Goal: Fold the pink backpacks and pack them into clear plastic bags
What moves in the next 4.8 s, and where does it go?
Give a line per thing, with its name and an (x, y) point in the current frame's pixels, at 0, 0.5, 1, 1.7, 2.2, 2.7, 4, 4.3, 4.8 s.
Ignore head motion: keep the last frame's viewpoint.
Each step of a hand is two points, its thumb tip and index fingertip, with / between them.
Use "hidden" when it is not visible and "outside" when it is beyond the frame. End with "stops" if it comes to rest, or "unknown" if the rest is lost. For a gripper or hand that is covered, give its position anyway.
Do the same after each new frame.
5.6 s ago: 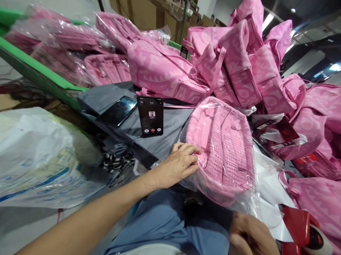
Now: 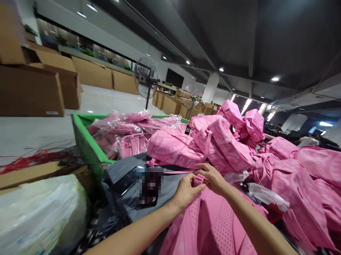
pink patterned backpack: (213, 223) (213, 199) (219, 247) (222, 243) (219, 239) (215, 249) outside (208, 244) (208, 231)
left hand: (205, 186)/(203, 183) (209, 168)/(207, 172) (217, 181)/(212, 178) (276, 232)/(282, 236) outside outside (228, 215)/(225, 198) (224, 217)/(221, 197) (225, 219)/(222, 197)

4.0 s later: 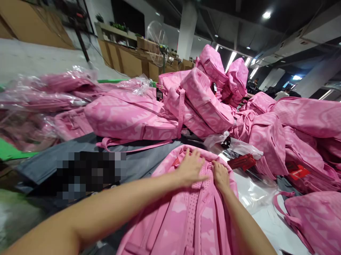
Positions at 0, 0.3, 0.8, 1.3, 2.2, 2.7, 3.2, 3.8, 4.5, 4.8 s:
pink patterned backpack: (186, 209) (189, 200) (190, 189) (188, 189) (189, 189) (190, 188) (181, 207) (176, 208) (183, 201) (184, 200)
left hand: (207, 174)/(204, 160) (203, 177)/(200, 159) (204, 178)/(202, 159) (205, 183)/(204, 160) (204, 181)/(203, 155) (206, 181)/(204, 160) (203, 162)/(203, 154) outside (189, 221)/(187, 220) (187, 198)/(192, 190)
right hand: (212, 164)/(211, 160) (217, 164)/(209, 154) (212, 155)/(212, 151) (185, 150)/(181, 147) (187, 148)/(183, 145) (185, 146)/(184, 148) (188, 181)/(182, 171) (185, 181)/(186, 174) outside outside

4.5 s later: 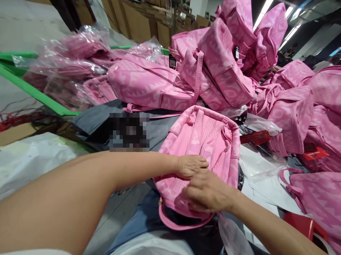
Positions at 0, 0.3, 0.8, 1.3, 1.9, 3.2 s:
pink patterned backpack: (198, 163) (198, 164) (195, 178) (196, 179) (196, 178) (201, 159)
left hand: (202, 179)/(200, 178) (201, 163)/(205, 158) (199, 212)/(202, 172) (213, 156)/(211, 146) (213, 151)/(209, 151) (214, 157)/(219, 146)
right hand: (188, 198)/(188, 194) (182, 201)/(179, 200) (214, 157)/(211, 150) (229, 152)/(227, 145) (210, 209)/(201, 206) (247, 138)/(250, 144)

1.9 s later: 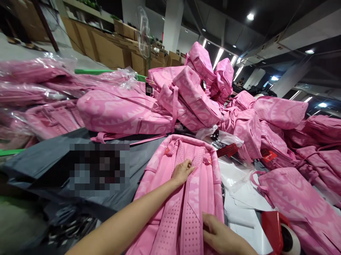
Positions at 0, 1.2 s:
pink patterned backpack: (181, 198) (184, 178)
left hand: (194, 167)/(191, 167) (196, 173)/(200, 161)
right hand: (197, 225)/(189, 226) (222, 150)/(225, 155)

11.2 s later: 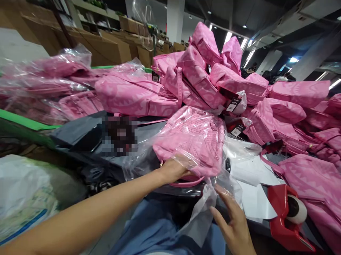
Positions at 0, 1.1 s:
clear plastic bag: (184, 152) (179, 158)
left hand: (194, 172)/(193, 171) (206, 212)/(199, 216)
right hand: (213, 205)/(215, 187) (209, 232)/(218, 212)

